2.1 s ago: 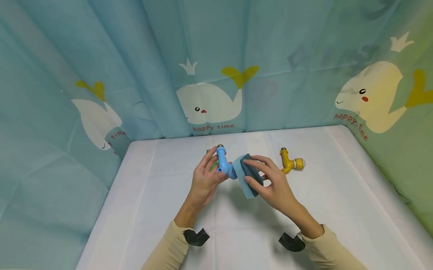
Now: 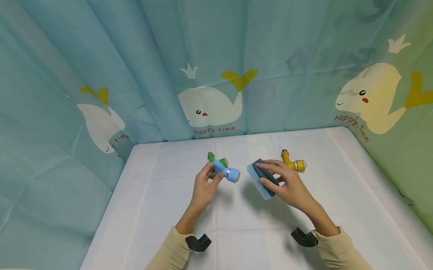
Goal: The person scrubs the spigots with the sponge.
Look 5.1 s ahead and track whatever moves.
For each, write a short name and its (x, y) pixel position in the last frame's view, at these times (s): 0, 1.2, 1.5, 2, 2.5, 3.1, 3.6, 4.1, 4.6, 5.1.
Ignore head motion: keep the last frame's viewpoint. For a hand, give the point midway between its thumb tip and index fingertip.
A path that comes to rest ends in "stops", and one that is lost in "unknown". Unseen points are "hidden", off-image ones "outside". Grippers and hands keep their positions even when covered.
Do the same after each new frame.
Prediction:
blue spigot: (225, 172) (225, 171) (224, 171) (222, 174) (223, 170) (222, 169) (218, 166) (219, 162) stops
blue sponge: (262, 178) (251, 170) (251, 167) (245, 171) (243, 175) (241, 165) (244, 171) (236, 183) (242, 177) (236, 184)
left hand: (224, 171) (219, 164) (218, 163) (220, 165) (217, 160) (217, 161) (211, 161) stops
right hand: (259, 175) (249, 169) (245, 168) (242, 171) (243, 165) (236, 168) (235, 175) (230, 178) (233, 173) (232, 178)

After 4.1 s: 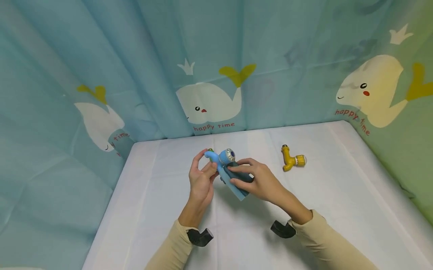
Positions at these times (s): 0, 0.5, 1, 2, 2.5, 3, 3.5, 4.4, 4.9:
blue spigot: (219, 159) (219, 159) (220, 157) (228, 183) (221, 190) (221, 178) (233, 160) (248, 155) (247, 155)
blue sponge: (235, 180) (241, 174) (236, 180) (247, 171) (248, 180) (240, 168) (277, 159) (306, 169) (303, 169)
left hand: (210, 156) (209, 155) (210, 155) (226, 169) (225, 174) (222, 165) (230, 153) (247, 151) (232, 149)
right hand: (230, 175) (233, 170) (232, 174) (241, 169) (239, 178) (238, 169) (277, 156) (308, 165) (304, 165)

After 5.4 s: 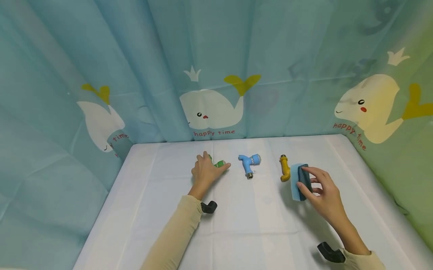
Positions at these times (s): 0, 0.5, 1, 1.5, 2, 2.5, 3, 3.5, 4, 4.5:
green spigot: (216, 164) (215, 163) (218, 158) (229, 169) (222, 164) (223, 163) (229, 164) (226, 159) (225, 162) (229, 171)
blue sponge: (301, 182) (300, 185) (292, 185) (246, 173) (238, 169) (236, 174) (242, 173) stops
left hand: (217, 158) (214, 159) (212, 155) (219, 160) (219, 160) (222, 167) (216, 163) (211, 160) (211, 162) (217, 168)
right hand: (302, 178) (301, 180) (293, 181) (246, 170) (235, 168) (232, 175) (235, 175) (234, 173) stops

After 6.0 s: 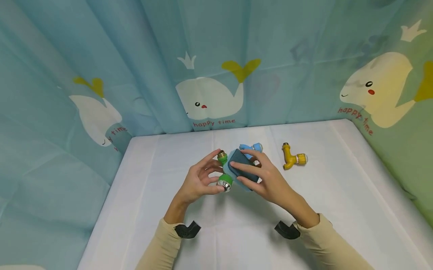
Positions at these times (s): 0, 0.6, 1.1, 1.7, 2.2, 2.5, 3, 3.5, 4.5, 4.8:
green spigot: (224, 171) (219, 166) (221, 164) (219, 161) (218, 160) (218, 164) (222, 168) (221, 169) stops
blue sponge: (242, 170) (241, 173) (242, 169) (243, 172) (250, 171) (255, 170) (256, 168) (247, 167) stops
left hand: (222, 169) (214, 162) (216, 160) (213, 155) (212, 152) (213, 153) (218, 159) (217, 161) (215, 156) (214, 156)
right hand: (234, 172) (235, 174) (236, 170) (237, 171) (247, 168) (254, 167) (254, 166) (245, 165) stops

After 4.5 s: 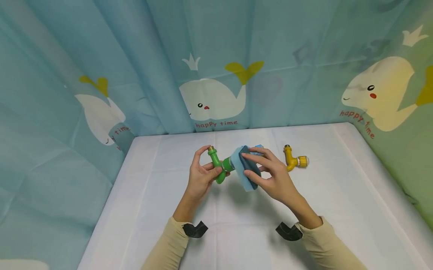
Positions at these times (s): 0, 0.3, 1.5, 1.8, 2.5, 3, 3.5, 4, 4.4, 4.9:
green spigot: (221, 166) (221, 166) (223, 167) (229, 172) (227, 170) (227, 172) (225, 172) (220, 169) (221, 173) (227, 176)
blue sponge: (246, 168) (246, 166) (256, 162) (261, 163) (264, 165) (261, 166) (245, 171) (237, 175) (237, 173) (242, 166)
left hand: (217, 157) (216, 156) (218, 158) (221, 162) (218, 160) (215, 157) (226, 166) (221, 164) (226, 167) (225, 169)
right hand: (245, 166) (244, 166) (254, 161) (260, 162) (262, 163) (260, 165) (242, 172) (234, 175) stops

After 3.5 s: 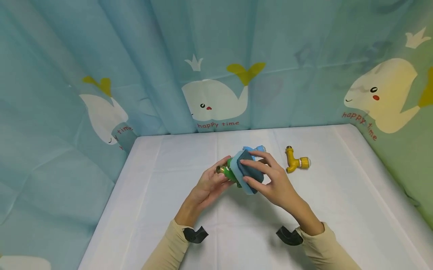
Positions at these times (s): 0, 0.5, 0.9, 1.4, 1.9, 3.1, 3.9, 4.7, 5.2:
green spigot: (227, 172) (222, 169) (222, 173) (229, 176) (228, 173) (223, 164) (219, 160) (221, 162) (221, 167)
blue sponge: (247, 171) (239, 175) (238, 174) (244, 167) (244, 166) (247, 171) (245, 169) (246, 170) (242, 167)
left hand: (228, 166) (223, 164) (228, 167) (227, 170) (227, 168) (221, 162) (215, 157) (216, 160) (221, 164)
right hand: (244, 172) (236, 176) (235, 175) (236, 177) (238, 176) (238, 174) (237, 173) (239, 171) (234, 170)

